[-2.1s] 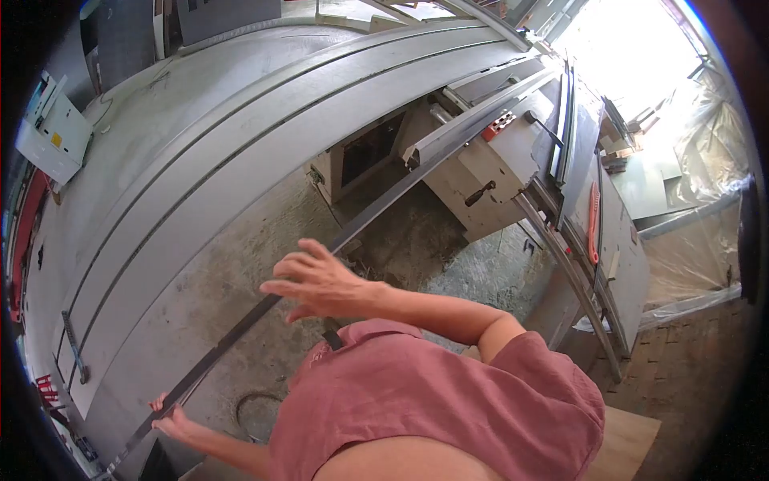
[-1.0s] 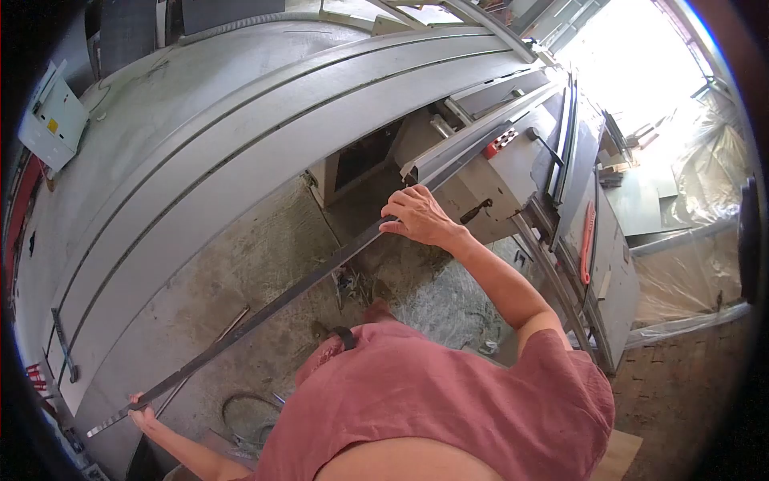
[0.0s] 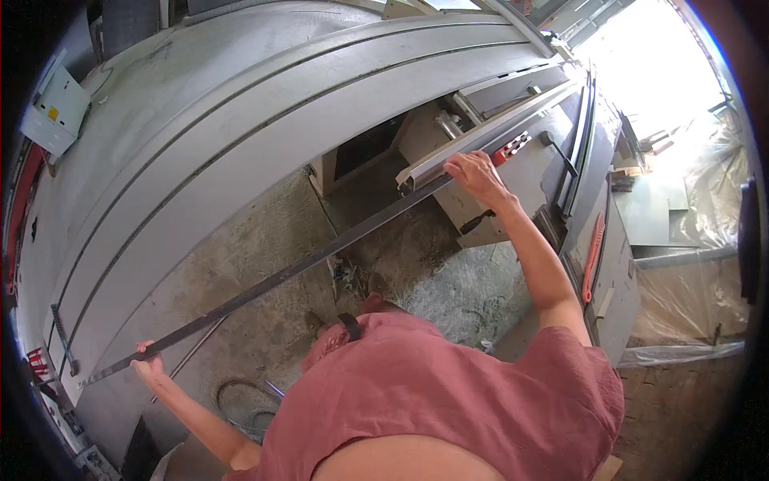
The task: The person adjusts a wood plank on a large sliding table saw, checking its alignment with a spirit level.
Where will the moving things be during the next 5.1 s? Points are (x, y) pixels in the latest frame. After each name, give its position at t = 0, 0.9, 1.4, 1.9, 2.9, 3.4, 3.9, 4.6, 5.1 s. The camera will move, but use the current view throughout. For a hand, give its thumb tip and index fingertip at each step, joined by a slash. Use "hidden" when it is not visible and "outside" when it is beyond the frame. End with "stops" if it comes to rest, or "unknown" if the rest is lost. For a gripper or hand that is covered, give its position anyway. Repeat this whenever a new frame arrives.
long narrow dark wood plank: (364, 227) (396, 211) (399, 217) (347, 245) (430, 187) (438, 189) (452, 181) (411, 215) (419, 212)
left hand: (130, 350)/(138, 348) (167, 350)/(184, 328) (201, 348)/(220, 321) (240, 319)/(260, 282) (150, 390)/(147, 365) (187, 352)/(183, 325) (286, 298)/(287, 276) (320, 282)/(327, 263) (214, 383)/(209, 359)
right hand: (446, 168)/(451, 166) (505, 122)/(506, 126) (509, 109)/(506, 106) (363, 252)/(353, 222) (397, 232)/(400, 210) (458, 172)/(460, 169) (504, 130)/(504, 138) (405, 233)/(395, 211) (407, 224)/(400, 209)

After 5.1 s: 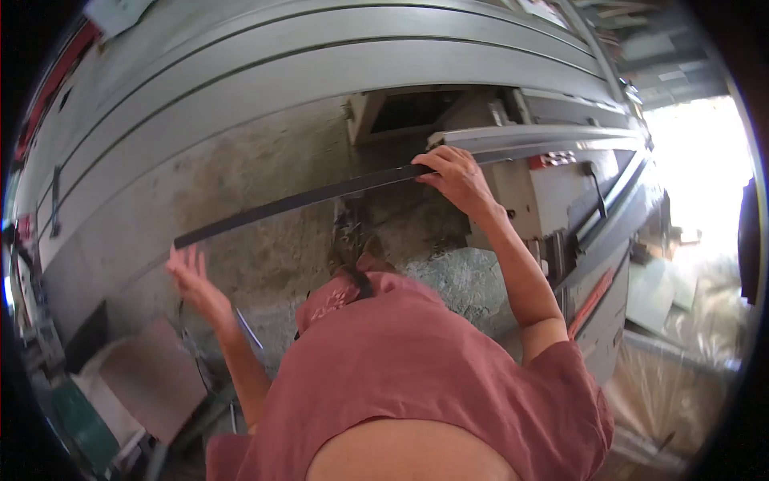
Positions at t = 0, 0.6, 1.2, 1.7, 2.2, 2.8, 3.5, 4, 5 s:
long narrow dark wood plank: (439, 167) (500, 160) (526, 158) (545, 156) (566, 152) (576, 151) (580, 150) (590, 150) (598, 149)
left hand: (167, 265)/(175, 243) (238, 241)/(244, 219) (285, 237)/(277, 226) (343, 209)/(333, 200) (402, 188)/(386, 180) (467, 173)/(451, 166) (508, 163)/(492, 156) (538, 159)/(521, 155) (569, 142)/(549, 152)
right hand: (422, 177)/(420, 160) (490, 156)/(491, 151) (516, 151)/(514, 150) (541, 139)/(537, 145) (560, 138)/(555, 145) (579, 136)/(574, 143) (590, 138)/(587, 143) (594, 143)/(593, 139) (603, 144)/(604, 142)

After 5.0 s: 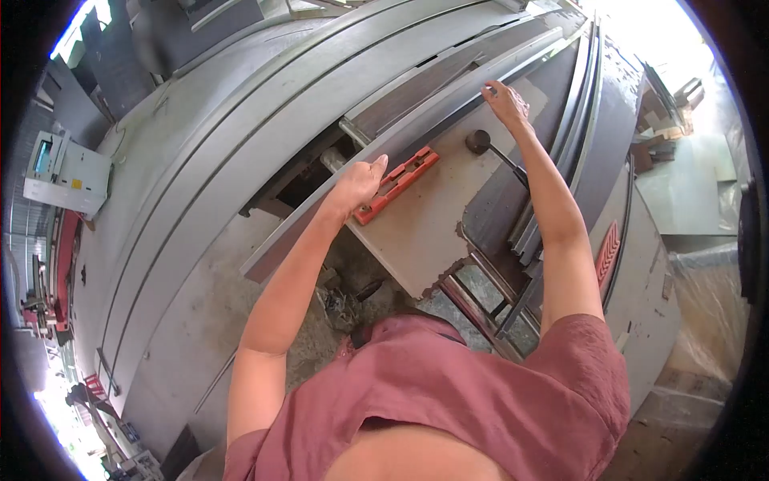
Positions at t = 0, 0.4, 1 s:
long narrow dark wood plank: (463, 112) (471, 107) (498, 104)
left hand: (384, 155)/(373, 186) (416, 132)/(406, 155) (451, 117)/(439, 143)
right hand: (481, 90)/(488, 84) (476, 89)/(484, 83) (505, 89)/(511, 84)

